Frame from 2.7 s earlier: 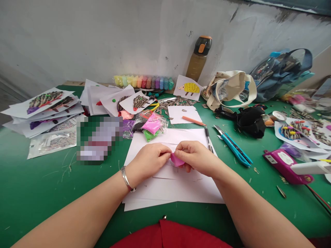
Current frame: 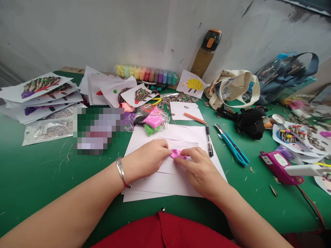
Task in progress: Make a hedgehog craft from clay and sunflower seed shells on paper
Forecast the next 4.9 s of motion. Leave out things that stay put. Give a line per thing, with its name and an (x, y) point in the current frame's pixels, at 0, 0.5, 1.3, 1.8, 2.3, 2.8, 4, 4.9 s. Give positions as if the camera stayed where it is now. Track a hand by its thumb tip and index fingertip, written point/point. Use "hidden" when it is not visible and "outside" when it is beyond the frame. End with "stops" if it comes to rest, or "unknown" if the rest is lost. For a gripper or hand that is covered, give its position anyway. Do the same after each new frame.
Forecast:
right hand: (191, 164)/(174, 160) (186, 164)/(170, 161) (185, 162)/(170, 160) (187, 159)/(174, 154) (186, 157)/(173, 153) (193, 158)/(177, 153) (188, 154)/(175, 151) (191, 155)/(180, 152)

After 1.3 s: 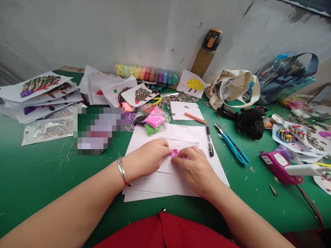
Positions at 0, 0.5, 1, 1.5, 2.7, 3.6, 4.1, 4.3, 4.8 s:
right hand: (185, 162)/(171, 159) (188, 159)/(175, 154) (187, 157)/(174, 153) (193, 158)/(178, 153) (189, 154)/(176, 151) (191, 155)/(180, 152) (182, 155)/(174, 154) (185, 155)/(174, 153) (183, 160)/(170, 158)

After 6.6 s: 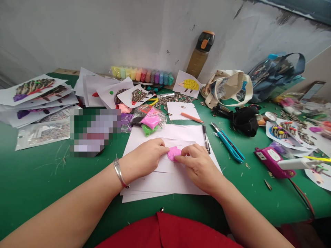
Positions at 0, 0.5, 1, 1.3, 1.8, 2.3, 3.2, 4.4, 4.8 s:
right hand: (188, 161)/(172, 159) (187, 162)/(171, 161) (193, 160)/(175, 160) (191, 163)/(176, 164) (189, 163)/(174, 165) (194, 162)/(179, 164) (199, 160)/(179, 160) (176, 165)/(170, 162) (175, 164)/(168, 159)

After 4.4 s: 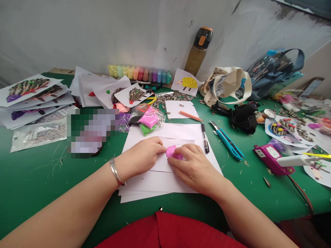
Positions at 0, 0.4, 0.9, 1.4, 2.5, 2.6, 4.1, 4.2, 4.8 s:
right hand: (175, 165)/(169, 162) (174, 163)/(166, 158) (173, 162)/(166, 157) (173, 161)/(166, 154) (168, 162)/(167, 150) (169, 161)/(168, 151) (171, 160)/(169, 152) (171, 160)/(169, 152) (172, 159)/(170, 148)

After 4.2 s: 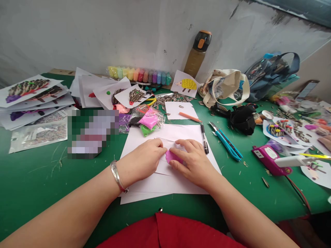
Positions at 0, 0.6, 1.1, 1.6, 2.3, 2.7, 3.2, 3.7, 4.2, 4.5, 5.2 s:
left hand: (160, 154)/(164, 160) (160, 155)/(165, 160) (159, 150)/(165, 155) (160, 150)/(163, 157) (159, 150)/(165, 155) (160, 151)/(165, 156) (160, 151)/(165, 155) (159, 151)/(166, 154) (160, 151)/(167, 154) (161, 152)/(167, 155) (161, 158)/(164, 163)
right hand: (171, 161)/(169, 153) (172, 160)/(170, 149) (169, 164)/(168, 153) (168, 168)/(165, 157) (172, 171)/(167, 160) (173, 174)/(168, 165) (169, 160)/(169, 148) (171, 162)/(172, 145) (177, 162)/(176, 143) (180, 157)/(178, 141) (177, 172)/(171, 162)

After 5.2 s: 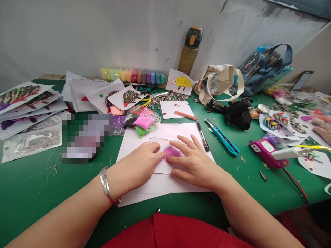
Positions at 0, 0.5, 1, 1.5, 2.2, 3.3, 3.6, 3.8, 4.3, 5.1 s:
plastic bag of pink clay: (145, 119) (145, 119) (145, 119) (145, 119) (145, 119) (145, 119) (145, 119) (146, 117) (160, 131) (159, 137)
left hand: (157, 159)/(161, 164) (157, 159)/(161, 163) (158, 157)/(162, 163) (159, 157)/(162, 163) (157, 157)/(163, 161) (159, 152)/(166, 149) (149, 131)/(143, 114) (146, 128)/(144, 115) (164, 145)/(161, 116) (162, 140)/(157, 140)
right hand: (174, 171)/(167, 162) (172, 175)/(166, 164) (171, 174)/(165, 163) (170, 174)/(165, 164) (171, 171)/(166, 160) (179, 151)/(175, 140) (181, 146)/(177, 138) (182, 146)/(177, 138) (168, 124)/(168, 134) (173, 141)/(171, 140)

